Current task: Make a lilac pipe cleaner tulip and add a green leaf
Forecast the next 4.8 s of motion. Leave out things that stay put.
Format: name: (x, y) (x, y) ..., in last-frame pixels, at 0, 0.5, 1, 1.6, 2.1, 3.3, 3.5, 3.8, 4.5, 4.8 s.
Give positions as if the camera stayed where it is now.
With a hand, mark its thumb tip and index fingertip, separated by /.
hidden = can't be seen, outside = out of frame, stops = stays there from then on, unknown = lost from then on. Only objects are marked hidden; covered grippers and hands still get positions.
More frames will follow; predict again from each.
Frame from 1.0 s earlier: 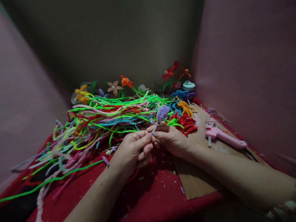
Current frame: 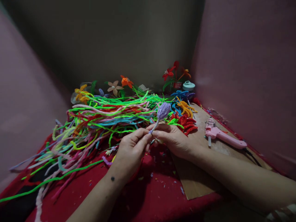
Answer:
left hand: (153, 135)/(152, 146) (154, 135)/(154, 141) (157, 137)/(158, 145) (153, 137)/(154, 143) (154, 134)/(155, 142) (155, 135)/(155, 145) (155, 137)/(157, 145) (156, 139)/(159, 144) (157, 139)/(160, 147) (158, 140)/(159, 141)
right hand: (154, 134)/(149, 132) (153, 135)/(147, 129) (154, 134)/(150, 132) (153, 132)/(147, 130) (154, 133)/(147, 129) (153, 134)/(147, 129) (154, 135)/(149, 130) (157, 136)/(150, 133) (157, 136)/(153, 136) (157, 133)/(154, 131)

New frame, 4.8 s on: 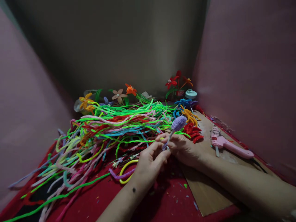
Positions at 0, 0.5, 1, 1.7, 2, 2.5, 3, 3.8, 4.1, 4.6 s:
left hand: (169, 151)/(169, 152) (163, 149)/(164, 148) (165, 147)/(167, 154) (167, 149)/(170, 154) (164, 150)/(166, 150) (165, 147)/(167, 154) (168, 150)/(170, 157) (160, 152)/(163, 152) (161, 148)/(165, 151) (168, 151)/(169, 159)
right hand: (168, 145)/(165, 142) (166, 144)/(161, 140) (164, 146)/(157, 141) (164, 149)/(158, 144) (165, 145)/(161, 141) (164, 147)/(158, 140) (167, 148)/(161, 142) (164, 146)/(160, 144) (165, 149)/(160, 143) (166, 149)/(158, 142)

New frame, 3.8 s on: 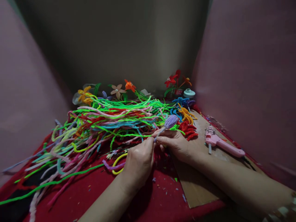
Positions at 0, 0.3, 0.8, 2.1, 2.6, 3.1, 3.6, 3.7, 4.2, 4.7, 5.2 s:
left hand: (153, 146)/(156, 146) (154, 142)/(158, 145) (160, 143)/(161, 151) (158, 141)/(159, 149) (156, 144)/(157, 146) (157, 141)/(157, 149) (159, 142)/(160, 149) (159, 144)/(160, 150) (158, 144)/(158, 148) (154, 143)/(158, 146) (159, 141)/(161, 152)

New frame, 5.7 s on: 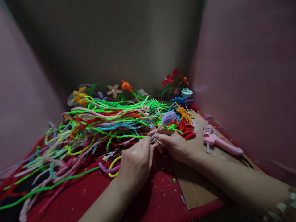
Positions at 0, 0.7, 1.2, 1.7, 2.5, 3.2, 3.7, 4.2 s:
left hand: (154, 145)/(154, 145) (155, 141)/(156, 149) (156, 144)/(157, 151) (153, 146)/(156, 149) (157, 146)/(159, 155) (159, 145)/(160, 146) (157, 144)/(159, 149) (150, 135)/(152, 140)
right hand: (155, 136)/(150, 133) (155, 138)/(148, 134) (155, 141)/(149, 137) (154, 141)/(149, 138) (156, 143)/(150, 139) (156, 140)/(156, 141) (158, 132)/(154, 133) (156, 137)/(152, 138)

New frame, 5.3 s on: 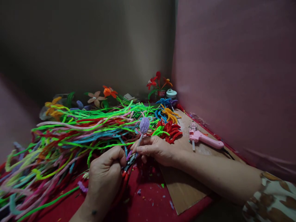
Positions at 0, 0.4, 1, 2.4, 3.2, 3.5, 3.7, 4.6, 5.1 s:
lilac pipe cleaner tulip: (144, 128) (147, 126) (151, 129) (146, 126) stops
red-handled cutters: (126, 171) (133, 169) hidden hidden hidden hidden hidden hidden hidden
left hand: (118, 169)/(122, 170) (135, 150)/(131, 144) (136, 151)/(136, 146) (138, 149)/(142, 149) (139, 149)/(140, 158) (137, 152)/(140, 158) (137, 152)/(139, 158) (134, 154)/(139, 153) (135, 151)/(139, 153)
right hand: (136, 152)/(134, 152) (138, 147)/(134, 147) (138, 145)/(134, 147) (136, 148)/(130, 148) (137, 148)/(128, 145) (136, 151)/(126, 146) (136, 151)/(127, 146) (136, 148)/(132, 146) (137, 148)/(130, 145)

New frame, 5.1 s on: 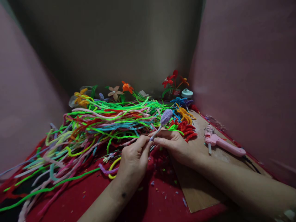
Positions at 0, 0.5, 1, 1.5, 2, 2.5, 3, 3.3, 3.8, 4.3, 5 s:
left hand: (152, 143)/(155, 146) (156, 142)/(157, 148) (152, 148)/(156, 146) (155, 142)/(156, 149) (154, 143)/(157, 148) (153, 146)/(154, 143) (150, 144)/(154, 149) (155, 141)/(156, 149) (155, 141)/(157, 150) (149, 148)/(152, 148) (157, 143)/(156, 155)

